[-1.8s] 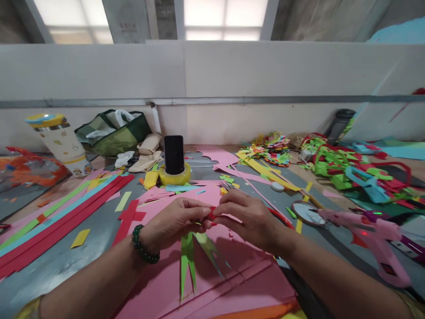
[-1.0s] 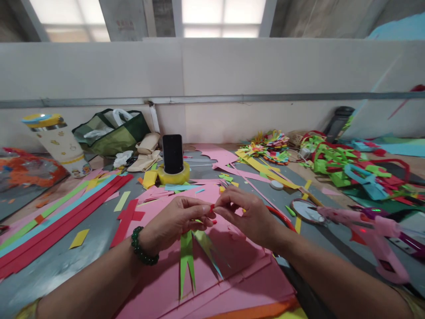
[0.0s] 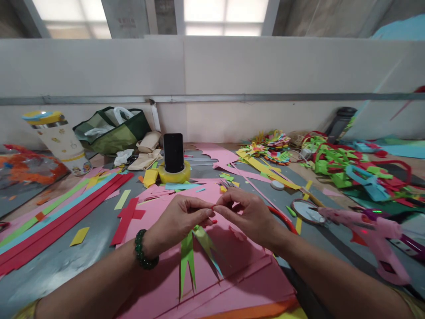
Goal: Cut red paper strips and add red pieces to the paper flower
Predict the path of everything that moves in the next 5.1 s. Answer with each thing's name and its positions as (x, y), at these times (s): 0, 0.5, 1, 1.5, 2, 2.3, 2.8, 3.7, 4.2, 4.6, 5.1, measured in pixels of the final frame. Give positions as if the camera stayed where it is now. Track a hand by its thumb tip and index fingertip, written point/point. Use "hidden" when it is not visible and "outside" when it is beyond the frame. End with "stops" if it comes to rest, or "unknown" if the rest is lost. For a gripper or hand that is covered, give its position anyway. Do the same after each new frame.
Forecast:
small red paper piece: (213, 207) (213, 206) (212, 210) (211, 209) (212, 210) (211, 219) (213, 217) (211, 205) stops
left hand: (220, 212)/(222, 214) (219, 208)/(218, 213) (218, 211)/(219, 217) (218, 212)/(215, 221) (218, 209)/(211, 217) (221, 218)/(211, 226) (216, 215)/(217, 216) (218, 207)/(216, 211) stops
right hand: (215, 207)/(218, 212) (217, 206)/(218, 212) (213, 209)/(214, 214) (214, 207)/(221, 218) (216, 210)/(219, 217) (218, 219)/(214, 220) (216, 213)/(216, 218) (217, 204)/(216, 210) stops

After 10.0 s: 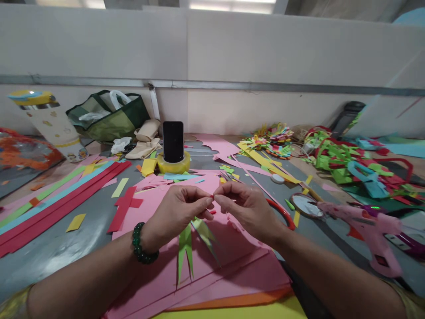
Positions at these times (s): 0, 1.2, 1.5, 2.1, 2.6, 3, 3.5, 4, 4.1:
small red paper piece: (213, 197) (213, 198) (216, 199) (216, 199) (212, 199) (211, 195) (212, 193) (202, 193) (202, 194)
scissors with red and yellow handles: (269, 201) (269, 201) (269, 201) (269, 201) (269, 201) (251, 196) (285, 196) (259, 225) (259, 224)
left hand: (219, 199)/(217, 206) (218, 202)/(215, 206) (223, 201)/(218, 204) (222, 202)/(218, 205) (221, 195)/(212, 200) (216, 193)/(211, 195) stops
right hand: (214, 196)/(215, 202) (215, 195)/(218, 203) (217, 193)/(219, 203) (216, 195)/(220, 205) (234, 189)/(233, 193) (264, 214)/(254, 196) (273, 214)/(266, 179) (249, 278)/(249, 208) (249, 276)/(251, 208)

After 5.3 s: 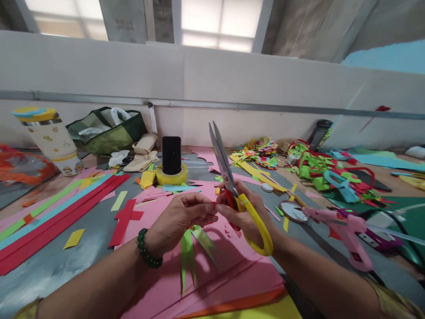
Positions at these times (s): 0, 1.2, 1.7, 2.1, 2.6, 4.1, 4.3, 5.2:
small red paper piece: (214, 205) (209, 198) (196, 181) (196, 182) (195, 182) (196, 182) (201, 187) (216, 208)
scissors with red and yellow handles: (236, 193) (237, 198) (227, 209) (226, 210) (225, 210) (243, 187) (245, 200) (268, 207)
left hand: (217, 204)/(213, 208) (213, 201)/(210, 206) (199, 183)/(196, 185) (199, 184)/(196, 186) (198, 183)/(196, 186) (200, 183)/(199, 188) (203, 187)/(202, 192) (217, 206)/(220, 214)
right hand: (215, 205)/(220, 190) (224, 214)/(223, 199) (225, 226)/(214, 216) (226, 225)/(216, 216) (228, 228)/(215, 217) (235, 194)/(236, 196) (252, 201)/(253, 200) (220, 207)/(219, 205)

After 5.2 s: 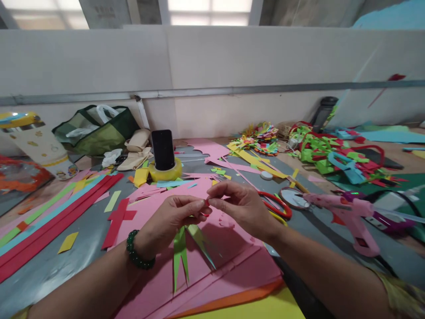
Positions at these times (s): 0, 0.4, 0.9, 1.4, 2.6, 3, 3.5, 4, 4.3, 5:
left hand: (207, 200)/(211, 209) (208, 204)/(213, 208) (209, 206)/(207, 209) (205, 198)/(201, 206) (209, 202)/(209, 202) (208, 202)/(210, 202) (209, 202)/(212, 202) (209, 202)/(210, 205) (210, 202)/(212, 204) (210, 203)/(214, 202)
right hand: (210, 201)/(209, 199) (210, 201)/(209, 198) (205, 204)/(206, 197) (208, 203)/(209, 189) (211, 201)/(210, 188) (210, 204)/(206, 193) stops

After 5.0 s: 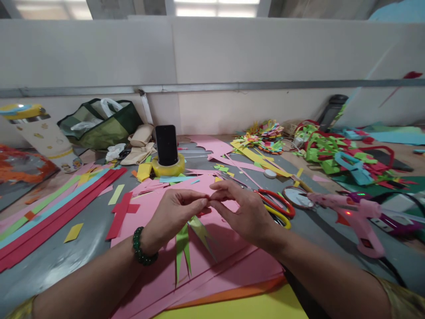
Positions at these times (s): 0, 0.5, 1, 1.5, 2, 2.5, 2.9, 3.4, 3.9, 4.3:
left hand: (214, 199)/(218, 199) (215, 201)/(217, 199) (215, 200)/(217, 199) (212, 197)/(211, 201) (211, 197)/(210, 203) (212, 198)/(210, 204) (211, 200)/(208, 206) (212, 200)/(209, 207) (212, 200)/(210, 207) (215, 204)/(214, 202)
right hand: (212, 201)/(210, 190) (213, 201)/(211, 190) (215, 201)/(211, 190) (213, 200)/(207, 199) (213, 198)/(206, 200) (213, 199)/(206, 201) (212, 199)/(207, 202) (212, 199)/(207, 203) (212, 200)/(208, 204) (213, 198)/(213, 205)

